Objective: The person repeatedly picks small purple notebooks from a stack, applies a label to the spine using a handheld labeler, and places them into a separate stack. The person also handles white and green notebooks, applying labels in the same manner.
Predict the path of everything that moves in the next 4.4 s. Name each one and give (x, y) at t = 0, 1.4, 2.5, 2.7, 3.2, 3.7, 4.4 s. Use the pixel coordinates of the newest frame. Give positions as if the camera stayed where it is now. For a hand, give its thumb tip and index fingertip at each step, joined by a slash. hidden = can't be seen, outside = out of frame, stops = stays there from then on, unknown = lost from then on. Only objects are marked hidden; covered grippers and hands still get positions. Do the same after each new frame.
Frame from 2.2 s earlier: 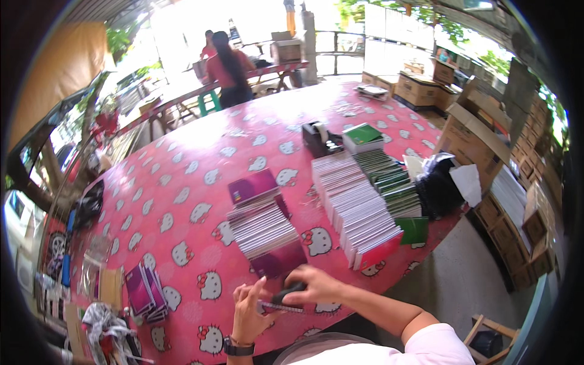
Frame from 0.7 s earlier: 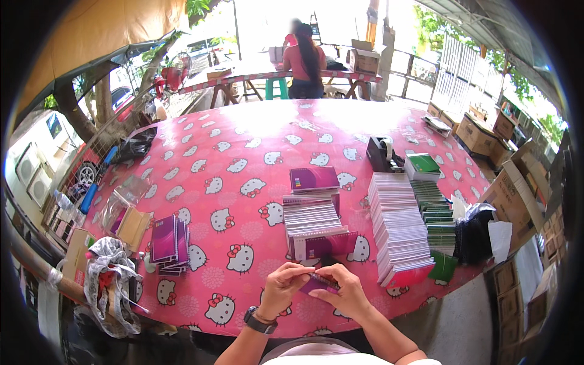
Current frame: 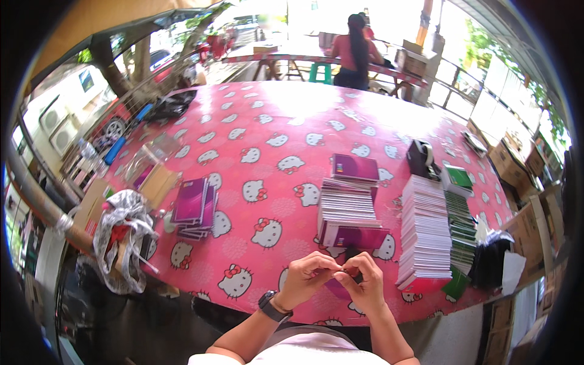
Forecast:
small purple notebook: (338, 282) (184, 201) stops
small purple notebook: (357, 237) (302, 256) (310, 261) (310, 268) (315, 279) (315, 284) (314, 286)
left hand: (333, 272)/(336, 267) (291, 262)/(285, 251) (297, 263)/(308, 256) (301, 266)/(308, 261) (312, 279)/(319, 273) (323, 287)/(328, 280) (324, 289)/(326, 284)
right hand: (333, 274)/(345, 267) (333, 255)/(337, 250) (488, 250)/(489, 246) (472, 257)/(476, 254) (426, 272)/(418, 268) (351, 290)/(351, 281) (350, 295)/(345, 288)

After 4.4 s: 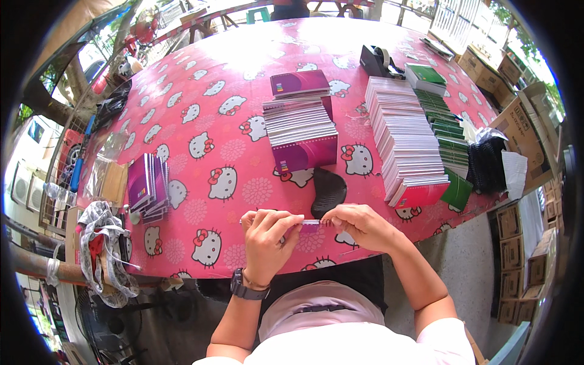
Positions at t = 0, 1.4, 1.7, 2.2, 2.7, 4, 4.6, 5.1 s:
black rubber pad: (328, 191) (327, 189) (320, 201) (332, 213) (311, 237) (313, 218) (314, 212) (310, 209)
small purple notebook: (285, 225) (281, 232) (279, 241) (281, 234) (272, 237) (286, 221) (298, 225) (302, 234)
black spiral coil: (338, 223) (345, 228) (343, 235) (341, 236) hidden (328, 232) (327, 231) (320, 240)
left hand: (300, 226)/(299, 219) (313, 229)/(313, 223) (313, 236)/(310, 231) (310, 240)/(305, 232) (304, 243)/(297, 236) (283, 221)/(271, 200) (280, 218)/(278, 205) (279, 214)/(281, 196)
right hand: (333, 227)/(325, 219) (323, 214)/(323, 177) (322, 228)/(308, 191) (341, 221)/(321, 212) (328, 232)/(309, 227) (323, 221)/(304, 211) (320, 210)/(304, 204) (319, 208)/(306, 204)

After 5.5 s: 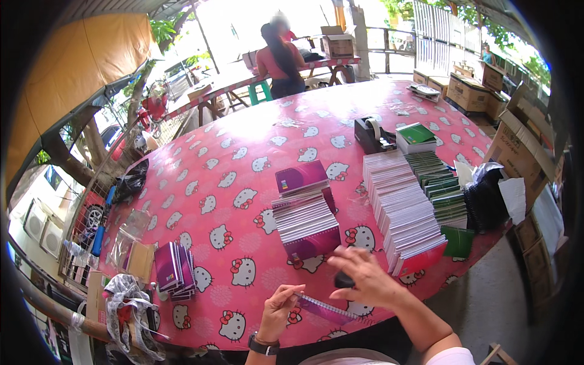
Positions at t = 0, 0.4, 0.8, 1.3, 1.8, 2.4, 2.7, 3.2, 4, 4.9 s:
small purple notebook: (324, 311) (315, 308) (312, 301) (313, 307) (315, 307) (161, 261) (180, 257) hidden hidden hidden
stack of purple spiral notebooks: (174, 271) (174, 271) (174, 271) (174, 271) (174, 271) (174, 271) (174, 271) (188, 269) (407, 316) (407, 301)
black spiral coil: (335, 310) (319, 299) (314, 297) hidden hidden hidden hidden hidden hidden hidden
left hand: (298, 299)/(302, 286) (302, 296)/(298, 289) (301, 298)/(297, 291) (303, 299)/(284, 282) (308, 294)/(294, 281) (151, 235)/(152, 235) (164, 240)/(150, 235) (175, 262)/(181, 261) (377, 333)/(406, 283) (389, 330)/(394, 268)
right hand: (333, 292)/(335, 258) (309, 298)/(306, 280) (306, 296)/(306, 283) (305, 301)/(310, 290) (306, 293)/(308, 290) (335, 293)/(334, 284) (323, 300)/(320, 293) (191, 255)/(195, 249) (387, 344)/(447, 295) (400, 328)/(440, 276)

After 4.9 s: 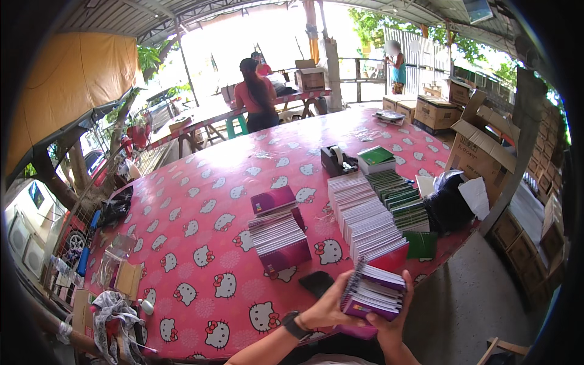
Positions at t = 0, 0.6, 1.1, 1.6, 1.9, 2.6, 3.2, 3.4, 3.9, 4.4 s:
black rubber pad: (317, 283) (317, 283) (317, 283) (317, 283) (317, 283) (317, 283) (317, 283) (317, 283) (318, 275) (322, 270)
stack of purple spiral notebooks: (374, 294) (181, 261) (179, 263) (174, 267) stops
left hand: (363, 324)/(359, 269) (178, 251)/(184, 254) (159, 274)/(166, 265) (153, 281)/(166, 271) (152, 282)/(166, 272) (148, 272)/(164, 262) (160, 271)/(171, 265) (161, 272)/(160, 264) (154, 274)/(158, 265) (253, 266)/(247, 259)
right hand: (370, 316)/(405, 271) (321, 307)/(317, 292) (193, 249)/(194, 242) (187, 237)/(187, 240) (187, 237)/(187, 241) (200, 246)/(202, 241) (178, 265)/(193, 251) (190, 282)/(194, 261) (315, 301)/(309, 294) (311, 298)/(307, 295)

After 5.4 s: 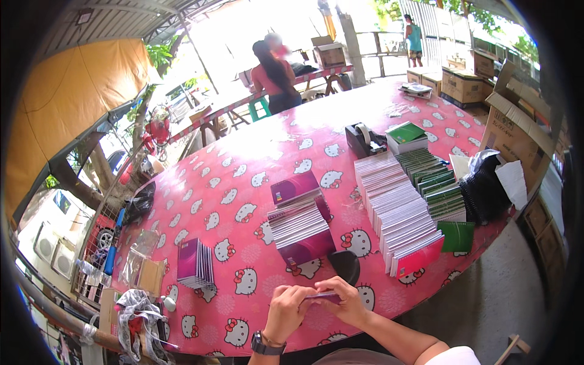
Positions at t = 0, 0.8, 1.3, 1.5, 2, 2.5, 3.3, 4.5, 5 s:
small purple notebook: (318, 297) (305, 309) (305, 299) (303, 302) (302, 301) (303, 305) (301, 307) stops
black spiral coil: hidden hidden hidden hidden hidden hidden (359, 291) (346, 301) (347, 301)
left hand: (311, 299)/(310, 293) (306, 313)/(298, 297) (310, 301)/(317, 290) (308, 301)/(314, 290) (307, 300)/(310, 295) (310, 303)/(313, 296) (310, 307)/(316, 299) (311, 309)/(313, 302) (318, 312)/(314, 300)
right hand: (318, 301)/(320, 285) (317, 297)/(316, 288) (478, 190)/(478, 186) (473, 197)/(477, 189) (471, 196)/(473, 191) (479, 171)/(478, 164) (359, 292)/(351, 285) (340, 309)/(331, 299) (342, 308)/(324, 289)

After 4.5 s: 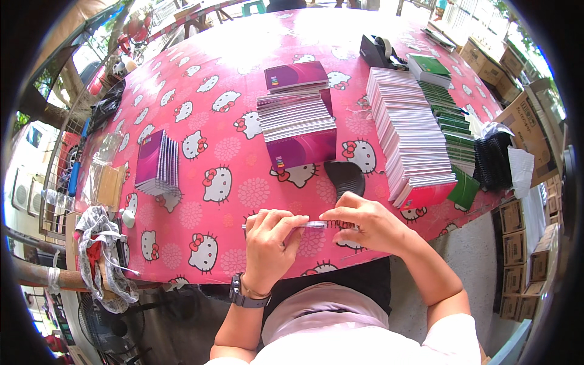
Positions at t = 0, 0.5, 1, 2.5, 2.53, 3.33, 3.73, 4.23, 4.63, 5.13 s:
black rubber pad: (346, 179) (346, 179) (338, 184) (328, 219) (329, 216) (319, 213) (303, 201) (311, 191) (318, 177) (318, 177)
small purple notebook: (287, 225) (290, 231) (283, 233) (286, 233) (287, 233) (283, 227) (297, 228) (301, 227) (298, 222) (296, 217)
black spiral coil: (345, 225) (348, 225) (363, 234) (336, 241) (336, 240) (317, 231) (312, 227) (308, 224) (295, 212) (298, 213)
left hand: (299, 230)/(305, 220) (308, 234)/(306, 218) (325, 242)/(316, 232) (304, 237)/(294, 231) (304, 238)/(294, 232) (288, 228)/(253, 194) (288, 229)/(271, 218) (287, 225)/(275, 216) (285, 213)/(284, 208) (283, 214)/(279, 205)
right hand: (336, 234)/(327, 219) (338, 233)/(322, 205) (348, 220)/(335, 180) (337, 232)/(321, 218) (341, 229)/(324, 215) (323, 221)/(310, 210) (312, 211)/(301, 204) (308, 210)/(310, 176) (303, 218)/(301, 205) (297, 218)/(294, 203)

